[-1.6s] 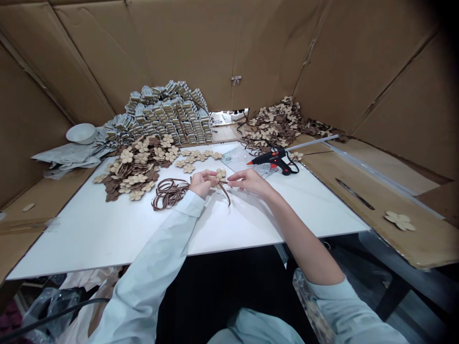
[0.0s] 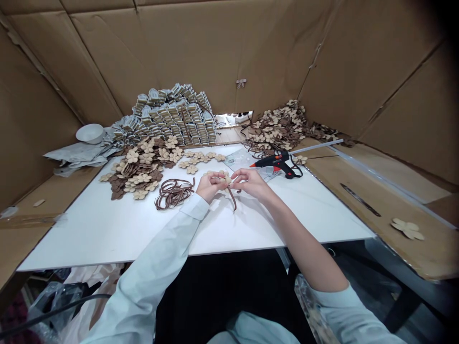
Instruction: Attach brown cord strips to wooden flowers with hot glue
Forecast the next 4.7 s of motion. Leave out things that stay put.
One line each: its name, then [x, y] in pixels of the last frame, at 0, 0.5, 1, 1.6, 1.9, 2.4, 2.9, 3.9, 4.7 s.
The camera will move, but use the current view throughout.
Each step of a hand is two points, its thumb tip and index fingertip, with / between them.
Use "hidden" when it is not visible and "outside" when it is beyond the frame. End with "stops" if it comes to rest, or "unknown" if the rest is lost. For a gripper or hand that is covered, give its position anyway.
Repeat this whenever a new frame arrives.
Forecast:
black and red hot glue gun: [275, 161] [275, 161] [275, 161] [275, 161] [275, 161] [275, 161] [281, 157] [250, 168] [249, 171]
light wooden flower: hidden hidden [221, 174] [219, 175] [224, 179] [225, 186] stops
left hand: [232, 184]/[225, 178] [229, 181]/[216, 175] [211, 170]/[206, 169] [210, 173]/[205, 167] [213, 173]/[208, 168] [206, 170]/[209, 169] [229, 193]/[225, 180] stops

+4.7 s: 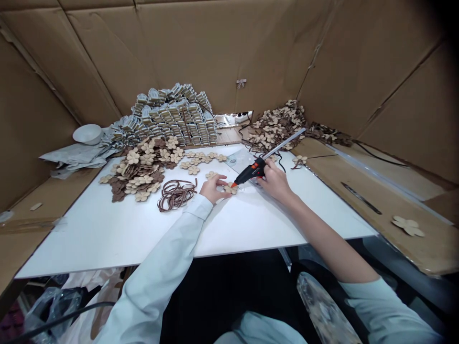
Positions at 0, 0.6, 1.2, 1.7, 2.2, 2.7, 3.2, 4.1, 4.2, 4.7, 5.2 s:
black and red hot glue gun: [252, 171] [253, 171] [277, 159] [274, 162] [279, 162] stops
brown cord strip: hidden hidden hidden [196, 196] [219, 171] [224, 174] [221, 186] [228, 185] stops
left hand: [231, 196]/[227, 180] [232, 196]/[228, 179] [230, 193]/[225, 179] [192, 191]/[191, 187] [216, 176]/[218, 175] [219, 182]/[221, 181] [220, 175]/[219, 177] [225, 177]/[224, 177] [225, 178]/[226, 177] [227, 179]/[228, 180] [225, 174]/[228, 177]
right hand: [258, 177]/[258, 171] [258, 177]/[260, 170] [272, 167]/[281, 162] [271, 172]/[284, 164] [260, 173]/[258, 161] [231, 172]/[227, 172] [227, 184]/[223, 185] [226, 179]/[224, 182] [226, 179]/[224, 185] stops

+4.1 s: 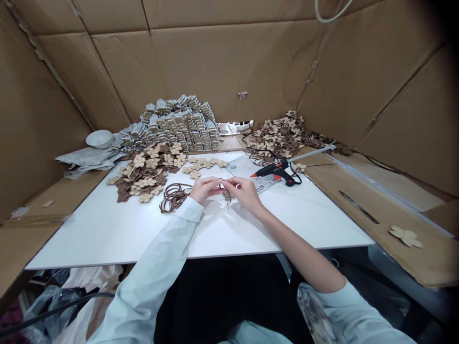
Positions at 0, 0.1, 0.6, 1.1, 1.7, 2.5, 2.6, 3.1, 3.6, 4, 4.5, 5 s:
brown cord strip: [226, 189] [224, 190] [225, 190] [224, 188] [222, 190] [220, 190] [220, 189] [227, 190] [244, 196] [244, 188] [245, 187] [243, 192]
left hand: [223, 182]/[223, 181] [223, 182]/[224, 182] [225, 184]/[227, 185] [223, 179]/[226, 181] [223, 179]/[226, 179] [219, 176]/[218, 179] [220, 177]/[219, 179] [222, 177]/[225, 181] [227, 193]/[226, 192] [226, 189]/[226, 186] [228, 186]/[227, 182] [229, 183]/[228, 180]
right hand: [224, 183]/[222, 186] [224, 184]/[222, 189] [223, 184]/[223, 191] [222, 186]/[221, 189] [221, 187]/[220, 190] [221, 195]/[222, 200] [221, 196]/[221, 200] [225, 183]/[224, 187] [237, 192]/[239, 196] [239, 185]/[240, 189] [240, 185]/[241, 188] [237, 186]/[237, 190]

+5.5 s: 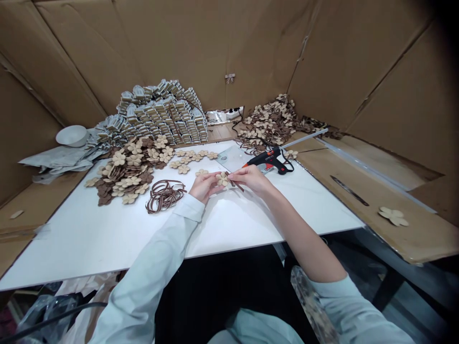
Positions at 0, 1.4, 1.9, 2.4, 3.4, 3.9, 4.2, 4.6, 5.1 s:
brown cord strip: [235, 184] [230, 189] [227, 189] [225, 189] [220, 185] [220, 185] [221, 186] [224, 187] [225, 188]
left hand: [220, 178]/[222, 173] [225, 177]/[220, 172] [223, 177]/[217, 174] [220, 174]/[215, 173] [219, 173]/[214, 173] [220, 174]/[213, 171] [223, 176]/[216, 173] [222, 174]/[221, 175] [226, 178]/[223, 175]
right hand: [228, 178]/[228, 179] [224, 182]/[225, 187] [222, 183]/[223, 187] [221, 183]/[223, 191] [223, 182]/[223, 186] [222, 180]/[223, 180] [222, 181]/[223, 177] [222, 182]/[227, 179] [224, 180]/[229, 177]

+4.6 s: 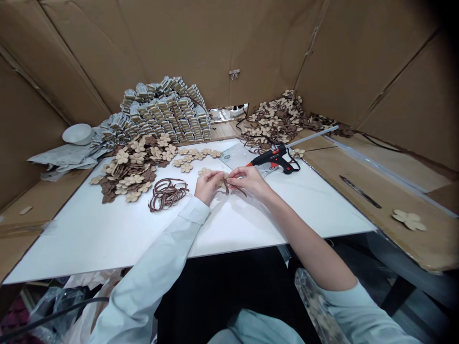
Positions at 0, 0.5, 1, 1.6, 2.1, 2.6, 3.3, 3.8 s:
left hand: [225, 173]/[224, 174] [229, 178]/[226, 174] [229, 181]/[225, 173] [229, 183]/[228, 172] [231, 186]/[225, 173] [229, 183]/[227, 175] stops

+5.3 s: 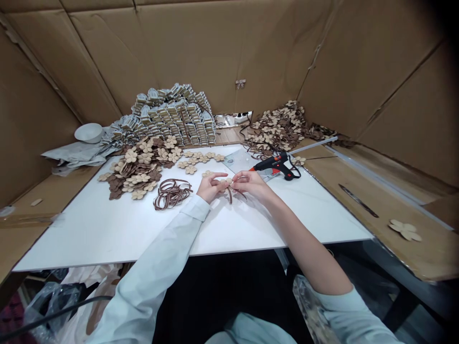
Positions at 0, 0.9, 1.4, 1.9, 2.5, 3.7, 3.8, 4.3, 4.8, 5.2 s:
light wooden flower: [229, 182] [281, 106] hidden hidden hidden hidden hidden hidden hidden hidden
light wooden flower: [207, 175] [207, 175] [207, 175] [215, 180] [217, 188] [217, 188] [217, 188] [217, 188] hidden hidden
brown cord strip: hidden hidden hidden [192, 180] [207, 190] [216, 184] [216, 184] [221, 190] [219, 189] [214, 188]
left hand: [232, 184]/[229, 175] [200, 171]/[200, 171] [192, 175]/[191, 174] [195, 183]/[198, 174] [210, 183]/[205, 173] [216, 182]/[215, 177] [216, 181]/[214, 175] [218, 182]/[216, 178] [216, 180]/[215, 178] [210, 175]/[210, 175]
right hand: [231, 186]/[234, 181] [279, 104]/[278, 107] [234, 148]/[231, 149] [217, 181]/[215, 182] [217, 187]/[209, 182] [218, 181]/[217, 179] [219, 181]/[217, 176] [218, 181]/[215, 183] [217, 184]/[213, 185] [213, 188]/[214, 194]

